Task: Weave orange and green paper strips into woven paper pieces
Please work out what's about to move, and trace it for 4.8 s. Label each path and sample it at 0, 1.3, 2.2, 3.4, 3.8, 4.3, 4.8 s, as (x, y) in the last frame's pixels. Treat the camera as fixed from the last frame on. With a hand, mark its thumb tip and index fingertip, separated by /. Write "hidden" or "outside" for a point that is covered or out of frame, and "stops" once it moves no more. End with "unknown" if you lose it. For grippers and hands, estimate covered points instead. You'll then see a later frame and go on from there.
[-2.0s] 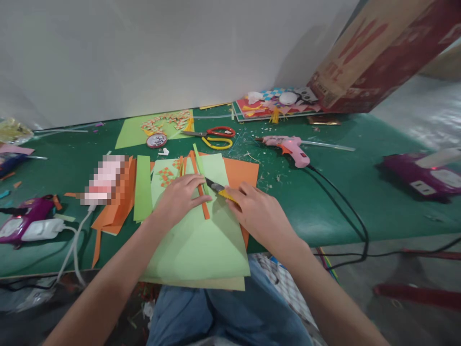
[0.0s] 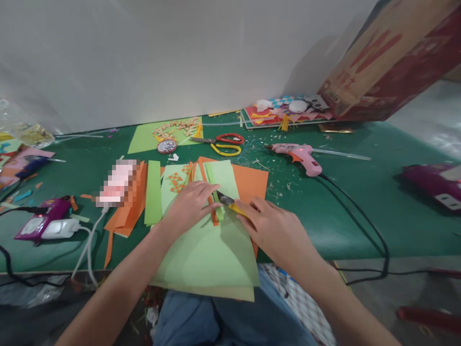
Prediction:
yellow utility knife: (237, 208) (238, 202) (240, 212) (239, 208) (237, 202) (235, 197) (234, 195)
green paper strip: (215, 195) (216, 200) (221, 216) (221, 223) stops
right hand: (241, 214)/(235, 204) (240, 206)/(233, 196) (242, 217)/(236, 207) (242, 214)/(236, 203) (239, 207)/(233, 197) (239, 204)/(233, 193) (237, 200)/(232, 190)

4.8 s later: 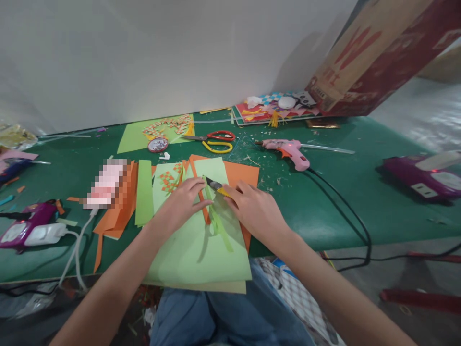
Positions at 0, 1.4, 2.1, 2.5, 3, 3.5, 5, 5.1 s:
yellow utility knife: (225, 192) (236, 181) stops
green paper strip: (213, 221) (192, 217) (188, 190) (182, 187) (197, 197) (175, 197) (208, 218) (208, 218)
green paper strip: (220, 228) (179, 224) (176, 236) stops
left hand: (213, 200)/(209, 187) (192, 187)/(189, 190) (179, 165)/(175, 174) (180, 167)/(177, 175) (199, 185)/(192, 191) (178, 171)/(178, 178) (215, 209)/(203, 218) (211, 202)/(200, 209)
right hand: (228, 198)/(223, 188) (202, 227)/(202, 214) (209, 222)/(208, 228) (220, 216)/(209, 212) (196, 207)/(199, 220) (221, 218)/(215, 223) (210, 191)/(217, 206) (209, 191)/(215, 206)

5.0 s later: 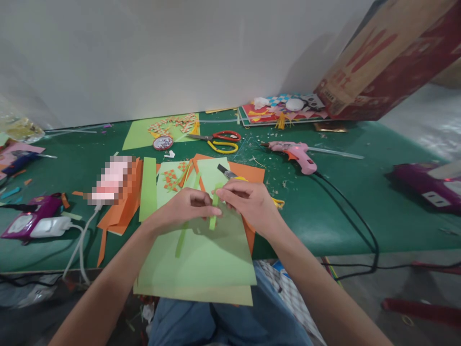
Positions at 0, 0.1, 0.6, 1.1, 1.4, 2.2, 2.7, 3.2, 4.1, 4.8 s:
green paper strip: (213, 217) (213, 216) (202, 224) (205, 226) (206, 226) (207, 229) (204, 230) (205, 226) (219, 195) (224, 191)
left hand: (221, 208)/(208, 216) (217, 201)/(205, 207) (217, 202)/(202, 200) (219, 197)/(206, 195) (219, 198)/(206, 197) (219, 201)/(208, 200) (220, 201)/(208, 201) (219, 199)/(214, 198) (223, 199)/(223, 210) (221, 199)/(225, 212)
right hand: (216, 189)/(223, 205) (216, 190)/(221, 205) (211, 194)/(215, 211) (212, 194)/(220, 210) (214, 192)/(218, 209) (214, 196)/(218, 207) (215, 196)/(218, 208) (213, 195)/(221, 206) (231, 180)/(234, 190) (236, 175)/(238, 184)

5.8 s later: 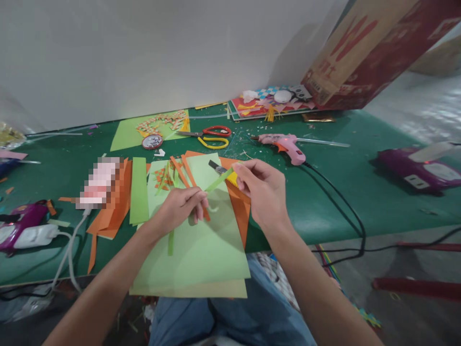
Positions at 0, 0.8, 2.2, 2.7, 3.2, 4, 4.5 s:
green paper strip: (218, 182) (211, 181) (200, 184) stops
orange paper strip: (181, 174) (181, 174) (184, 177) (198, 169) (186, 175) (243, 167) (220, 179)
left hand: (206, 193)/(205, 210) (200, 191)/(200, 206) (186, 183)/(191, 169) (179, 182)/(185, 172) (180, 176)/(186, 168) (199, 184)/(201, 179) (169, 160)/(181, 168)
right hand: (233, 164)/(238, 175) (235, 163)/(238, 175) (213, 186)/(211, 170) (211, 187)/(208, 174) (210, 186)/(206, 182) (240, 164)/(231, 173) (216, 183)/(207, 183)

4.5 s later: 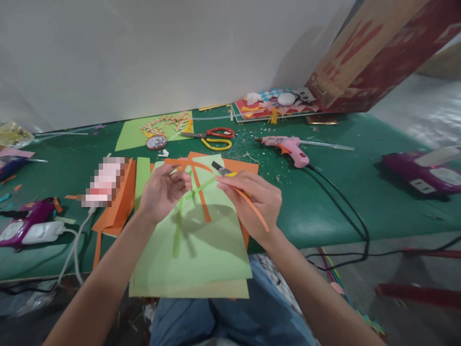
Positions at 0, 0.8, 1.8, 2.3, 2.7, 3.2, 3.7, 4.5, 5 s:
orange paper strip: (224, 180) (195, 217) (249, 170) (214, 147) (196, 184) (195, 183) (205, 183) (207, 189) (209, 195)
left hand: (174, 160)/(186, 168) (195, 175)/(198, 173) (193, 170)/(196, 174) (197, 170)/(203, 180) (194, 170)/(200, 178) (200, 175)/(198, 178) (207, 188)/(202, 202) (210, 191)/(207, 207) (208, 188)/(210, 202)
right hand: (220, 183)/(211, 183) (193, 218)/(198, 226) (239, 169)/(235, 166) (225, 185)/(219, 171) (210, 197)/(192, 199) (202, 199)/(203, 210) (200, 195)/(221, 209) (201, 198)/(221, 211) (202, 199)/(220, 212)

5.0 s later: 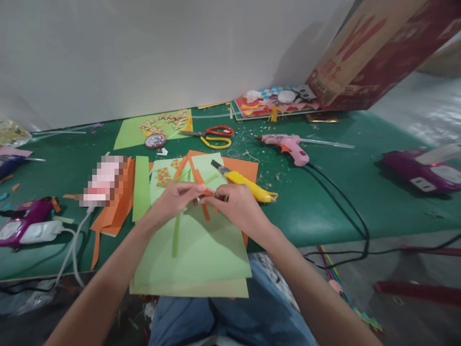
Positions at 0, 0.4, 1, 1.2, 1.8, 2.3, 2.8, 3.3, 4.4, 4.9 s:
orange paper strip: (207, 194) (209, 198) (211, 218) (209, 220) (208, 224) (210, 228) (210, 230) (206, 227) (201, 228) (202, 226)
right hand: (201, 198)/(219, 211) (199, 199)/(223, 212) (201, 193)/(215, 205) (205, 196)/(217, 207) (204, 197)/(215, 203) (202, 195)/(216, 207) (203, 197)/(212, 201) (202, 198)/(219, 206) stops

